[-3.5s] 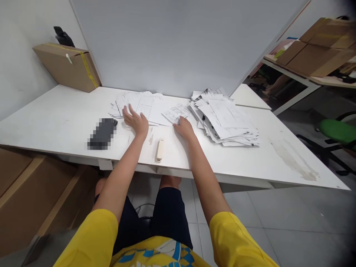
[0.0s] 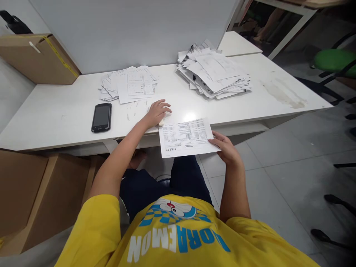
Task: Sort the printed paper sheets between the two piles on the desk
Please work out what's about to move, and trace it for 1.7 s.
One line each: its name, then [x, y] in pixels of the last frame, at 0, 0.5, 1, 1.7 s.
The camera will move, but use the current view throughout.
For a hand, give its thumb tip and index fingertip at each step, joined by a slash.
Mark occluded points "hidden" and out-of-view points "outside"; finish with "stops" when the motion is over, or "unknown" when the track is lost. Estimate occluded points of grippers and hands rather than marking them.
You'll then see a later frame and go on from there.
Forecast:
printed paper sheets with tables: [187, 137] [197, 127] [221, 81] [213, 74]
left hand: [163, 113]/[171, 114] [163, 111]/[167, 104] [161, 110]/[164, 106] [124, 98]/[115, 94]
right hand: [206, 139]/[203, 131] [220, 126]/[218, 116] [220, 86]/[231, 79] [219, 84]/[233, 84]

